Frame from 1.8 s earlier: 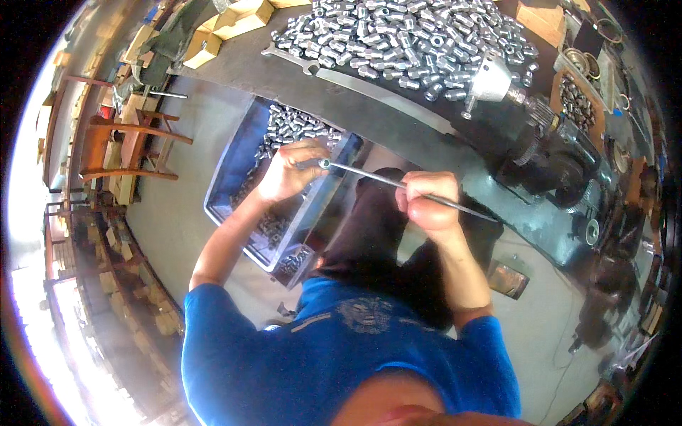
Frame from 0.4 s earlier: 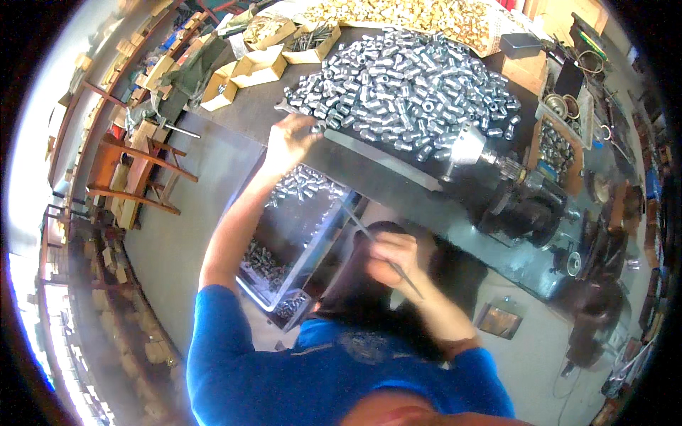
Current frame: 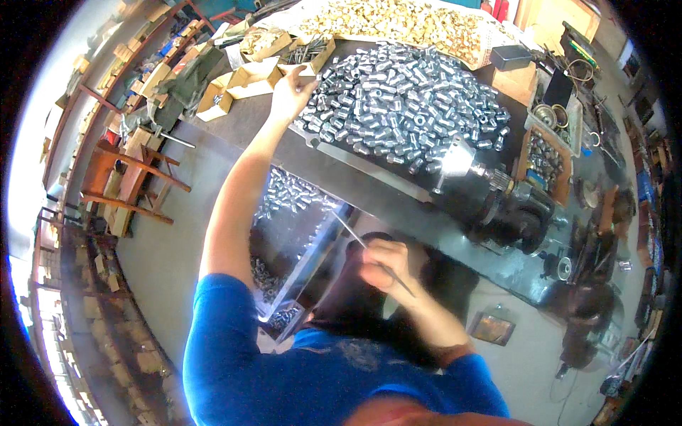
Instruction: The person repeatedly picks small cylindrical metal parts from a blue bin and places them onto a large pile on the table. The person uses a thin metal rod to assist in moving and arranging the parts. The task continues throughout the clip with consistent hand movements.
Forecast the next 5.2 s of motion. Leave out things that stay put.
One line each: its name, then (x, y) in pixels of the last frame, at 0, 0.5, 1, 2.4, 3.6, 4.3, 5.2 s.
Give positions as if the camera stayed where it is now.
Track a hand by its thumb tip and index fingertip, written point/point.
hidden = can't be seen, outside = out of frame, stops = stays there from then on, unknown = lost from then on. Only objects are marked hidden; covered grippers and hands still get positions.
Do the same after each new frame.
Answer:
thin metal rod: (373, 253) (369, 258) (368, 257) (356, 272) (368, 264) stops
left hand: (315, 82)/(303, 69) (243, 259)/(248, 250) (252, 260)/(249, 251) (320, 244)/(326, 236) (290, 130)/(288, 122) (257, 260)/(251, 254) (263, 255)/(258, 248)
right hand: (365, 267)/(378, 265) (357, 270)/(372, 268) (353, 270)/(371, 267) (341, 283)/(352, 274) (356, 275)/(367, 271) (345, 274)/(365, 271) (355, 274)/(367, 271)

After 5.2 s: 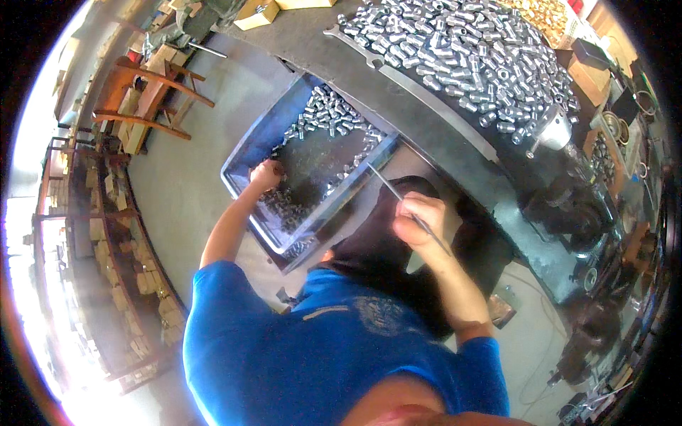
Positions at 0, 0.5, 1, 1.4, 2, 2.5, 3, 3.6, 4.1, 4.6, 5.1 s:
thin metal rod: (410, 209) (407, 209) (408, 216) (416, 218) (439, 229) (437, 220) (427, 207) (425, 204) (419, 203) stops
small cylindrical metal part: hidden (293, 175) (320, 167) (347, 172) (359, 145) (363, 136) (373, 32) hidden hidden hidden hidden
left hand: (285, 179)/(281, 171) (295, 181)/(292, 170) (321, 177)/(324, 163) (349, 185)/(356, 170) (358, 155)/(363, 142) (363, 145)/(371, 131) (375, 39)/(379, 24) (278, 153)/(289, 139) (274, 187)/(277, 180) (280, 188)/(281, 180) (315, 148)/(324, 151)
right hand: (398, 219)/(411, 219) (393, 219)/(407, 219) (394, 233)/(409, 231) (407, 236)/(418, 232) (419, 240)/(438, 239) (418, 236)/(437, 233) (415, 216)/(426, 218) (412, 212)/(421, 212) (406, 213)/(417, 211) (402, 214)/(418, 213) (403, 219)/(418, 218)

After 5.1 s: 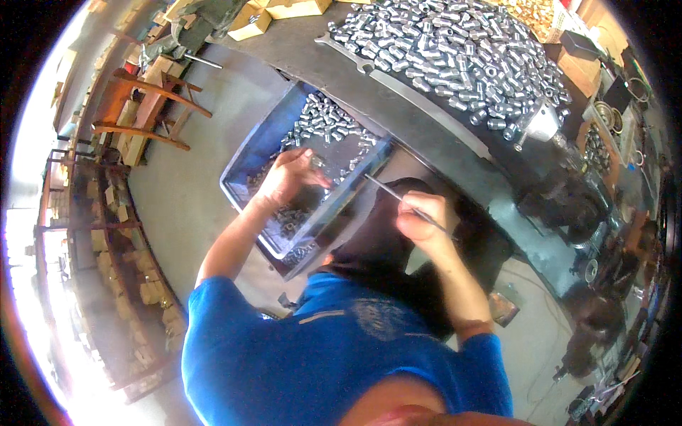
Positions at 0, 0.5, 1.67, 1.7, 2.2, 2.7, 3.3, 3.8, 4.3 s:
thin metal rod: (412, 207) (424, 203) (411, 218) (412, 217) (415, 205) (416, 205) (410, 205) (396, 204) (399, 203)
small cylindrical metal part: (318, 163) (345, 168) (341, 140) (341, 137) (367, 3) hidden hidden hidden hidden
left hand: (310, 154)/(320, 156) (349, 180)/(352, 167) (343, 151)/(348, 133) (345, 149)/(349, 130) (376, 1)/outside (270, 155)/(276, 146) (271, 194)/(273, 190) (263, 197)/(266, 189) (275, 193)/(279, 188)
right hand: (398, 220)/(413, 218) (412, 219)/(425, 219) (398, 238)/(414, 232) (398, 236)/(415, 231) (405, 217)/(416, 218) (404, 220)/(417, 219) (398, 214)/(410, 217) (379, 217)/(395, 213) (385, 217)/(400, 214)

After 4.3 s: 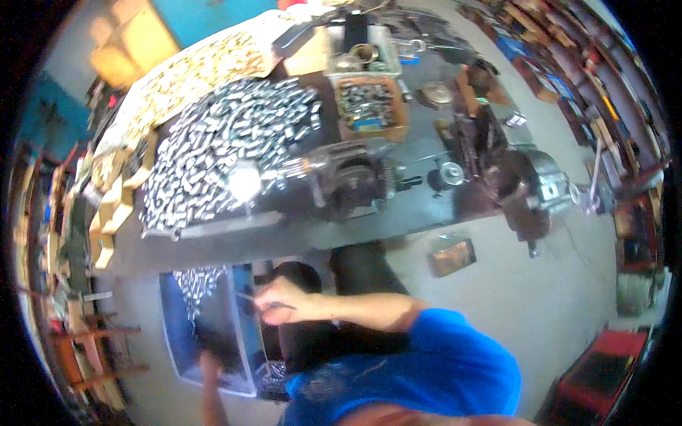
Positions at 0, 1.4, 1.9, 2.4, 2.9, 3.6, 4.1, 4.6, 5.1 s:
small cylindrical metal part: hidden (250, 310) (185, 265) hidden hidden hidden hidden hidden hidden
small cylindrical metal part: hidden hidden hidden hidden hidden (206, 338) (227, 310) (234, 304) (192, 291)
left hand: (217, 353)/(216, 347) (252, 315)/(246, 305) (192, 269)/(183, 258) (157, 216)/(147, 210) (212, 363)/(212, 351) (207, 343)/(205, 336) (232, 319)/(229, 305) (236, 310)/(231, 297) (202, 294)/(191, 286)

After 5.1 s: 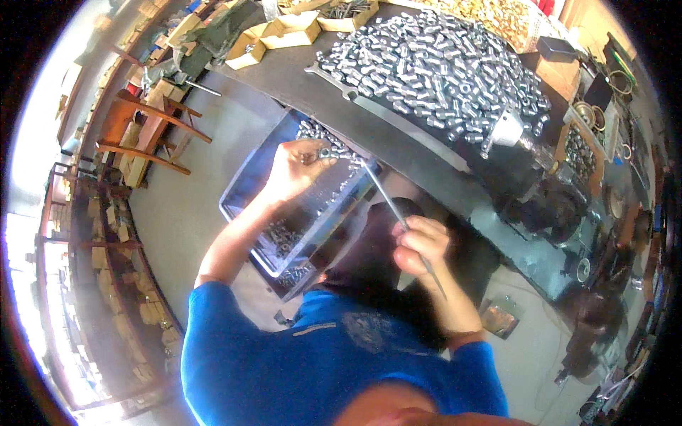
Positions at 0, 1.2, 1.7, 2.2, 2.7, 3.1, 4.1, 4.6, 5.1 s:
thin metal rod: (407, 228) (404, 216) (399, 220) (395, 220) (388, 236) (380, 231) (392, 222) (395, 224) (390, 225)
small cylindrical metal part: hidden hidden hidden (268, 210) (319, 193) (355, 214) (353, 31) hidden hidden
left hand: (332, 164)/(326, 149) (288, 134)/(287, 119) (257, 228)/(264, 223) (269, 216)/(271, 206) (320, 201)/(325, 188) (346, 219)/(354, 205) (356, 32)/(345, 30) (268, 158)/(270, 148) (254, 227)/(258, 219)
right hand: (394, 245)/(408, 245) (395, 229)/(401, 227) (387, 229)/(397, 229) (383, 234)/(396, 232) (382, 255)/(398, 249) (364, 246)/(381, 238) (379, 234)/(393, 234) (387, 235)/(395, 236) (381, 236)/(390, 236)

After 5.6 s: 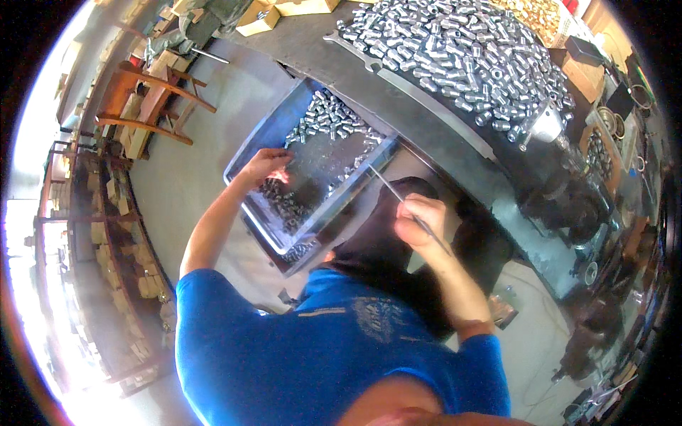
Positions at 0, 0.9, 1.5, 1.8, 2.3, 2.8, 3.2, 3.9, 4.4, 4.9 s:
small cylindrical metal part: (289, 163) (352, 172) (354, 141) (371, 101) hidden hidden hidden hidden hidden hidden
small cylindrical metal part: hidden hidden hidden hidden hidden hidden (300, 178) (347, 182) (368, 161) (362, 134)
left hand: (288, 160)/(291, 161) (351, 183)/(359, 169) (358, 153)/(364, 138) (371, 108)/(378, 92) (344, 72)/(341, 58) (275, 208)/(275, 201) (302, 180)/(302, 176) (348, 193)/(353, 178) (369, 171)/(374, 158) (365, 147)/(369, 129)
right hand: (396, 220)/(410, 220) (400, 232)/(415, 230) (405, 233)/(420, 228) (403, 221)/(417, 220) (410, 214)/(417, 216) (400, 212)/(409, 213) (392, 224)/(402, 223) (402, 232)/(413, 229) (404, 244)/(423, 238) (407, 238)/(424, 235)

